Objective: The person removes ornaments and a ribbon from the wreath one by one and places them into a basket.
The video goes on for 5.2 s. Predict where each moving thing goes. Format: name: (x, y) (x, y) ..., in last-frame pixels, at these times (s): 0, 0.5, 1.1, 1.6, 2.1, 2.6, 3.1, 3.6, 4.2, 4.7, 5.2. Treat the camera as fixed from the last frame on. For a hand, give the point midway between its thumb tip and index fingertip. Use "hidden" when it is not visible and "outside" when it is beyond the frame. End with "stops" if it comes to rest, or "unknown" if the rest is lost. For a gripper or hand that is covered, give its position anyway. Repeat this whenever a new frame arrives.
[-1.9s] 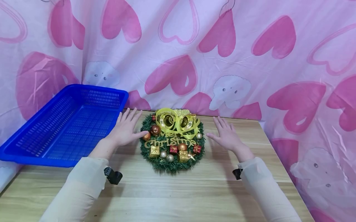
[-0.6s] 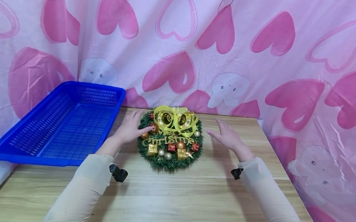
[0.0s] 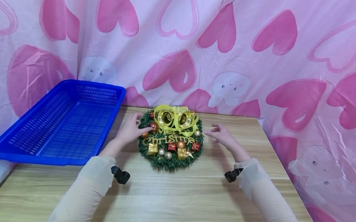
matte orange ball ornament: (145, 134) (145, 134) (145, 132) (144, 132) (145, 132) (144, 131) (145, 129) (144, 127) (144, 124) (145, 121) (145, 118)
left hand: (146, 121) (145, 127) (145, 131) (145, 132) (145, 134) (145, 133) (145, 131) (145, 128) (145, 125) (146, 121) (146, 118)
right hand: (210, 129) (205, 134) (202, 138) (201, 139) (200, 140) stops

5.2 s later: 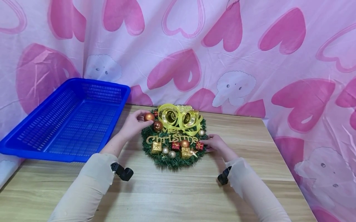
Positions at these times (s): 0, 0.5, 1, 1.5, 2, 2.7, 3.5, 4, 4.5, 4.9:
matte orange ball ornament: (149, 117) (149, 113) (145, 107) (136, 100) (126, 95) (114, 94) (104, 99) (104, 108) (105, 115) (108, 121)
left hand: (150, 117) (150, 113) (146, 106) (137, 100) (127, 94) (114, 93) (104, 98) (103, 108) (104, 117) (105, 108)

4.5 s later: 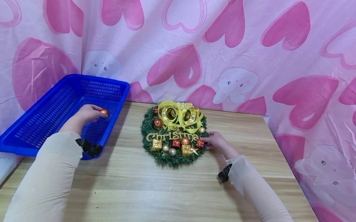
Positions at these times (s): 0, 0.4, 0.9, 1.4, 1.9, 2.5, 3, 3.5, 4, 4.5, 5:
left hand: (103, 114) (104, 105) (121, 92) (135, 92) (144, 96) (152, 103) (154, 109) (157, 114) (158, 118) (159, 123) (159, 121)

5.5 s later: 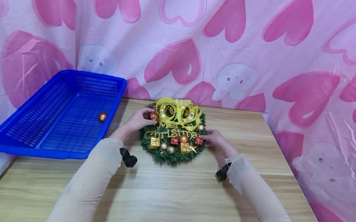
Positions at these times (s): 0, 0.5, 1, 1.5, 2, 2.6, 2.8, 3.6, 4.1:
shiny bronze ball ornament: (154, 117) (153, 114) (153, 112) (152, 109) (149, 102) (142, 94) (137, 93) (121, 89) (115, 89)
left hand: (155, 117) (155, 114) (155, 112) (154, 107) (151, 101) (143, 92) (139, 90) (122, 85) (116, 85)

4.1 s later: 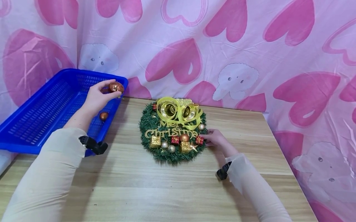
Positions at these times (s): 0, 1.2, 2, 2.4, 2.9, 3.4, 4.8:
shiny bronze ball ornament: (116, 88) (105, 101) (70, 144) stops
left hand: (117, 84) (104, 99) (105, 103) (111, 93) (130, 93) (147, 104) (166, 139)

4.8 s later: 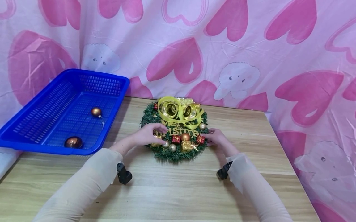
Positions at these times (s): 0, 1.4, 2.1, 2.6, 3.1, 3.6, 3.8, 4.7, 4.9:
small champagne ball ornament: (166, 144) (167, 141) (167, 132) (165, 126) (163, 120) (158, 114) (155, 111) (134, 97) (127, 96)
left hand: (167, 138) (168, 142) (168, 133) (166, 127) (163, 121) (159, 114) (157, 110) (135, 97) (129, 94)

